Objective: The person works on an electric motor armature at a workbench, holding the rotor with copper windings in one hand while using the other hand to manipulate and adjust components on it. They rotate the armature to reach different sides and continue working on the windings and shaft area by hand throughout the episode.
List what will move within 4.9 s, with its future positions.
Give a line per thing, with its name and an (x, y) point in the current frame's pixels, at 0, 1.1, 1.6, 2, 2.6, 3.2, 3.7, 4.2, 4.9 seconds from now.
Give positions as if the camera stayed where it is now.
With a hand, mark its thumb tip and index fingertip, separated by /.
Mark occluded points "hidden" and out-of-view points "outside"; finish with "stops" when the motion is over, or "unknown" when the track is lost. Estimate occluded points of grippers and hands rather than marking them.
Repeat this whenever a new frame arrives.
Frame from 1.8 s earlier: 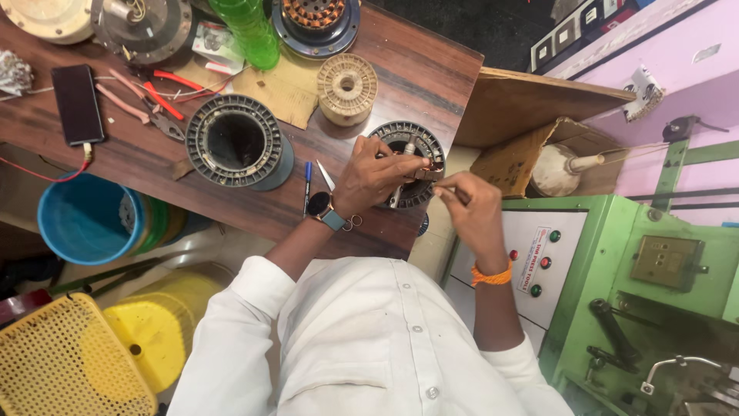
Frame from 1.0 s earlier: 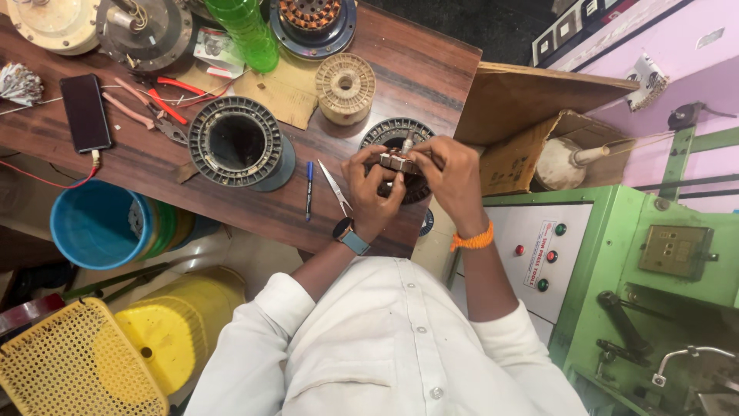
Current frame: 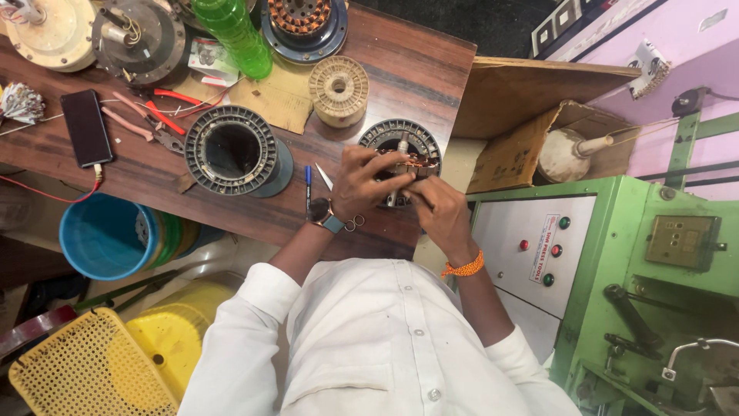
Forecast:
left hand: (397, 182)/(412, 177) (412, 179)/(417, 153) (405, 186)/(415, 181) (411, 198)/(414, 187) (404, 165)/(398, 173) (410, 178)/(423, 152) (404, 183)/(421, 178) (404, 182)/(398, 179) (417, 180)/(425, 152)
right hand: (407, 193)/(410, 187) (442, 163)/(445, 162) (410, 195)/(412, 190) (409, 208)/(411, 204) (410, 142)/(410, 136) (446, 172)/(451, 168) (413, 196)/(416, 188) (413, 160)/(419, 154) (442, 172)/(450, 168)

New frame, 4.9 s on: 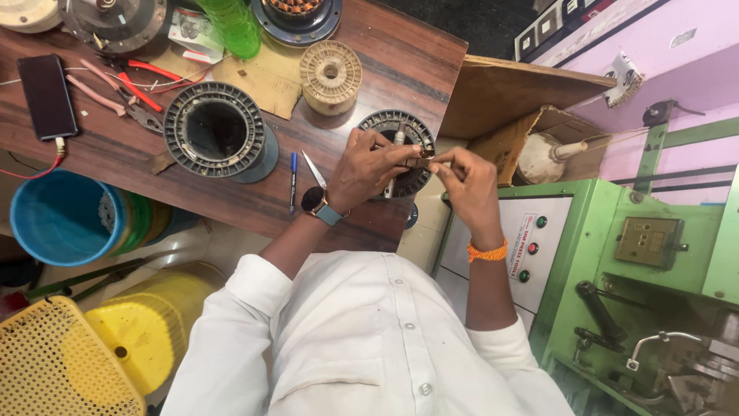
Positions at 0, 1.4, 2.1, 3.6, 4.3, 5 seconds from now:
left hand: (407, 172)/(417, 144) (392, 168)/(384, 164) (405, 168)/(407, 135) (397, 167)/(388, 171) (398, 168)/(399, 155) (396, 170)/(403, 148)
right hand: (432, 165)/(439, 162) (407, 138)/(409, 131) (430, 171)/(433, 164) (415, 173)/(420, 166) (420, 132)/(423, 128) (429, 179)/(430, 172)

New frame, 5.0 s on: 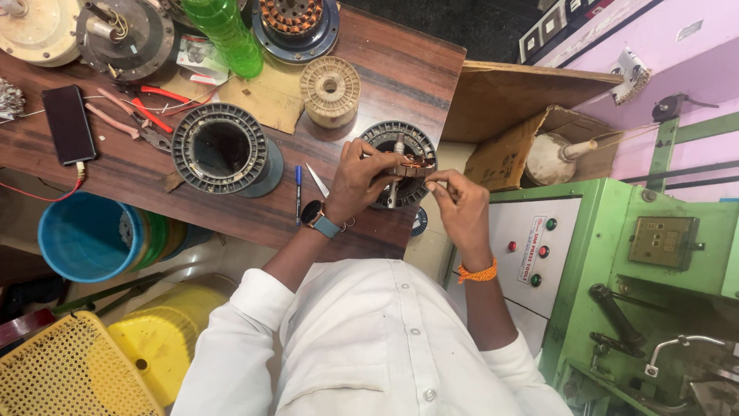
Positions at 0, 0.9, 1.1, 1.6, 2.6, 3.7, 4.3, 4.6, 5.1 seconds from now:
left hand: (398, 178)/(403, 157) (409, 193)/(407, 186) (395, 180)/(386, 178) (403, 178)/(398, 174) (407, 196)/(410, 185) (400, 179)/(394, 171) (403, 178)/(409, 164) (400, 181)/(412, 161) (412, 193)/(412, 187)
right hand: (431, 186)/(431, 179) (406, 216)/(410, 209) (415, 183)/(418, 176) (413, 136)/(416, 132) (404, 212)/(408, 204) (439, 169)/(443, 165) (428, 186)/(431, 185) (423, 193)/(424, 189) (415, 208)/(416, 202)

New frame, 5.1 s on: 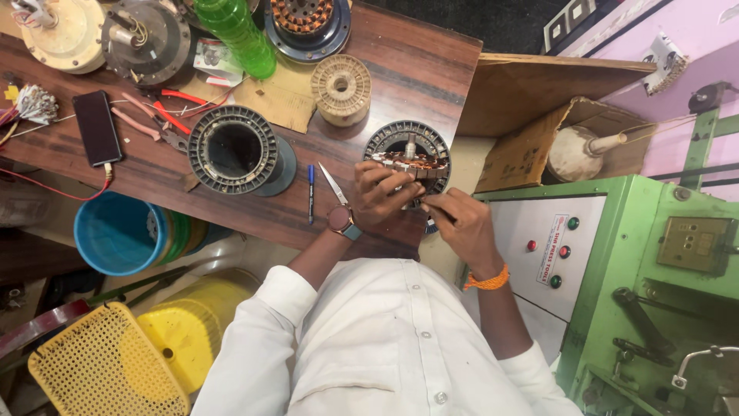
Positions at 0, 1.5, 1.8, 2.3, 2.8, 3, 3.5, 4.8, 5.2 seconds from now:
left hand: (423, 192)/(423, 186) (415, 179)/(423, 161) (414, 180)/(426, 161) (420, 180)/(412, 178) (411, 179)/(400, 179) (408, 173)/(399, 174) (420, 179)/(423, 142) (412, 179)/(408, 178) (413, 183)/(422, 159)
right hand: (426, 207)/(428, 201) (440, 180)/(442, 173) (435, 185)/(437, 180) (424, 207)/(427, 202) (418, 143)/(419, 137) (419, 139)/(420, 136) (445, 172)/(451, 168) (434, 146)/(437, 143) (439, 182)/(446, 180)

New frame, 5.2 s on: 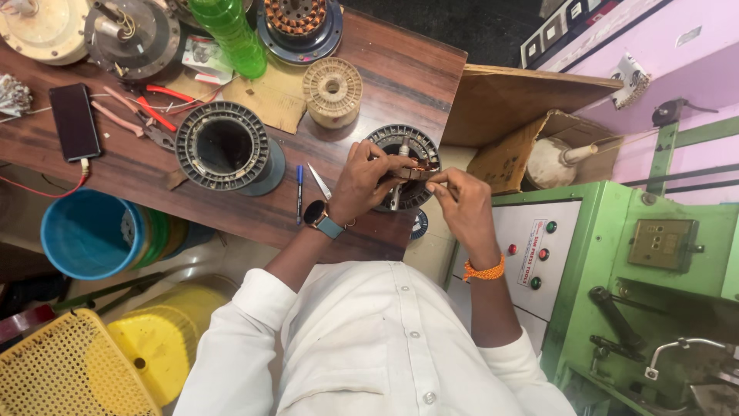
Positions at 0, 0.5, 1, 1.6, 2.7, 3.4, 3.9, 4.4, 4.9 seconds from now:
left hand: (402, 183)/(412, 160) (409, 191)/(420, 185) (400, 185)/(395, 183) (412, 188)/(420, 165) (402, 185)/(394, 187) (407, 190)/(411, 169) (410, 192)/(416, 178) (418, 195)/(410, 193) (407, 187)/(398, 189)
right hand: (428, 183)/(435, 182) (408, 206)/(409, 200) (409, 167)/(414, 164) (447, 180)/(449, 180) (415, 157)/(417, 152) (438, 196)/(439, 191) (417, 208)/(417, 200) (414, 212)/(414, 205) (411, 156)/(412, 151)

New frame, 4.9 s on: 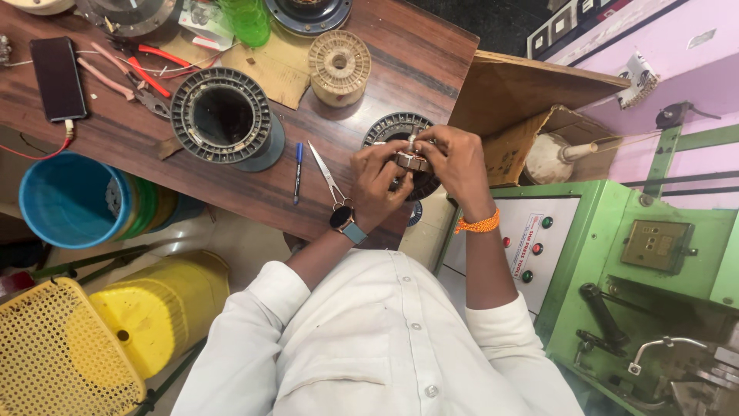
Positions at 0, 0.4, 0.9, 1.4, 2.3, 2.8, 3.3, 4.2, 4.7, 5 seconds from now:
left hand: (410, 172)/(401, 174) (417, 176)/(417, 155) (409, 175)/(423, 171) (408, 174)/(400, 175) (414, 176)/(425, 155) (413, 187)/(421, 183) (403, 172)/(399, 172) (413, 177)/(422, 153) (413, 176)/(423, 152) (413, 191)/(416, 183)
right hand: (417, 141)/(419, 135) (452, 170)/(453, 164) (415, 192)/(417, 186) (425, 176)/(432, 172) (435, 181)/(440, 176) (404, 212)/(406, 208) (417, 140)/(422, 137) (429, 185)/(432, 180) (434, 187)/(434, 185) (407, 204)/(410, 198)

